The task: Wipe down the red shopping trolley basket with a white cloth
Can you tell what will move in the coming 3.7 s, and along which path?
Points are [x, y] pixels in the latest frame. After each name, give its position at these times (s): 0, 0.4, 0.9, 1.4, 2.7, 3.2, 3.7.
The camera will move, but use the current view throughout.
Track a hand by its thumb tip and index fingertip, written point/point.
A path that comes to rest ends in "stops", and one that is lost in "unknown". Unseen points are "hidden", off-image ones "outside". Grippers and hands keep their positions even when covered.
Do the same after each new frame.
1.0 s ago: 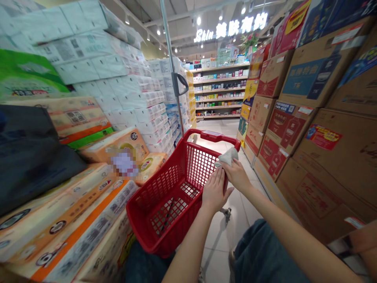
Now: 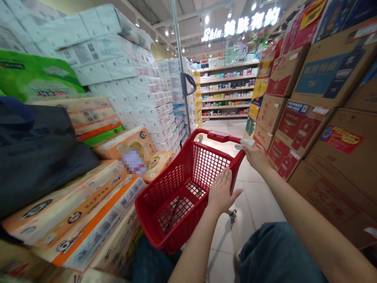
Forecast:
white cloth: [246, 144] [241, 146] [241, 164] [242, 164] [245, 149] [240, 142] [242, 147]
left hand: [242, 190]/[232, 170] [242, 190]/[232, 170] [244, 191]/[233, 169] [236, 185]/[233, 170] [235, 187]/[233, 170] stops
right hand: [243, 150]/[240, 147] [242, 152]/[237, 149] [238, 169]/[241, 159] [239, 167]/[242, 158] [245, 152]/[246, 145] [237, 144]/[233, 144] [237, 154]/[235, 154]

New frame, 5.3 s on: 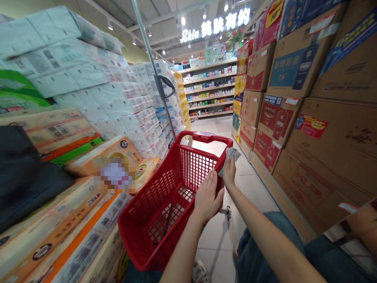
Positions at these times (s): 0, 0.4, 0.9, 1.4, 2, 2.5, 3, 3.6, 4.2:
white cloth: hidden [228, 163] [228, 158] [226, 146] [227, 150] [226, 161] [225, 172] [223, 154] [228, 144]

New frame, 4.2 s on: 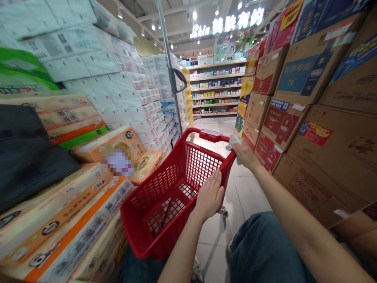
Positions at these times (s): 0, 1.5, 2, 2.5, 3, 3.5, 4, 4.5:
white cloth: [233, 142] [232, 166] [229, 173] [229, 174] [228, 153] [233, 150] [242, 151] [240, 142]
right hand: [232, 149]/[227, 148] [231, 167]/[235, 158] [231, 171]/[232, 162] [227, 173]/[233, 164] [224, 161]/[220, 158] [228, 159]/[224, 157] [239, 157]/[243, 149] [234, 147]/[236, 139]

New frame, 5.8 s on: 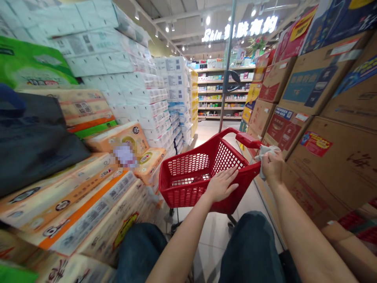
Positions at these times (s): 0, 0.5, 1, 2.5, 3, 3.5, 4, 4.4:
red shopping trolley: [206, 178] [214, 162] [207, 158] [210, 151] [205, 146] [208, 148] [207, 143] [207, 143]
white cloth: [267, 154] [252, 161] [190, 174] [188, 174] [185, 166] [191, 181] [194, 164] [200, 153]
left hand: [238, 186]/[239, 171] [219, 164]/[218, 162] [183, 157]/[188, 152] [181, 161]/[185, 168] [190, 165]/[192, 157] [191, 176]/[193, 161] [192, 161]/[195, 148] [203, 150]/[199, 131]
right hand: [266, 155]/[264, 162] [235, 161]/[240, 163] [185, 172]/[190, 167] unknown

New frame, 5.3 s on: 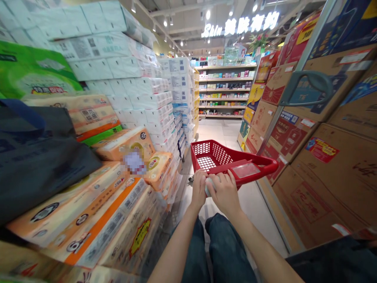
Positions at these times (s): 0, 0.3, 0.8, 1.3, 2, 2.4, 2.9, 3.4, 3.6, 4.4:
red shopping trolley: [224, 164] [219, 168] [207, 169] [206, 168] [202, 169] stops
white cloth: [209, 187] [193, 195] [186, 197] [187, 193] [181, 196] [202, 185] [184, 195] [199, 187] [186, 191] [203, 186]
left hand: [203, 176]/[210, 178] [187, 183]/[196, 186] [178, 186]/[187, 189] [177, 186]/[186, 189] [177, 189]/[184, 185] [179, 191]/[186, 186] [180, 199]/[182, 186] [185, 202]/[187, 188] [184, 207]/[185, 189] [185, 212]/[186, 190]
right hand: [210, 182]/[209, 177] [193, 189]/[193, 187] [183, 194]/[184, 191] [189, 189]/[188, 187] [181, 193]/[180, 187] [206, 190]/[203, 183] [188, 196]/[186, 187] [201, 191]/[197, 185] [191, 197]/[188, 187] [208, 193]/[202, 185]

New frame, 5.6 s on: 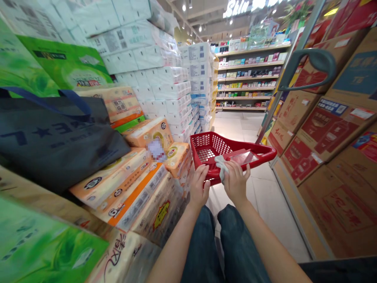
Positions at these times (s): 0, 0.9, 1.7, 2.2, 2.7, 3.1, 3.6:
white cloth: [221, 167] [220, 168] [208, 169] [216, 167] [228, 164] [218, 169] [212, 170]
right hand: [224, 172]/[221, 164] [224, 173]/[220, 165] [214, 177]/[212, 166] [221, 175]/[218, 165] [230, 172]/[227, 163] [223, 175]/[218, 167] [219, 176]/[214, 167]

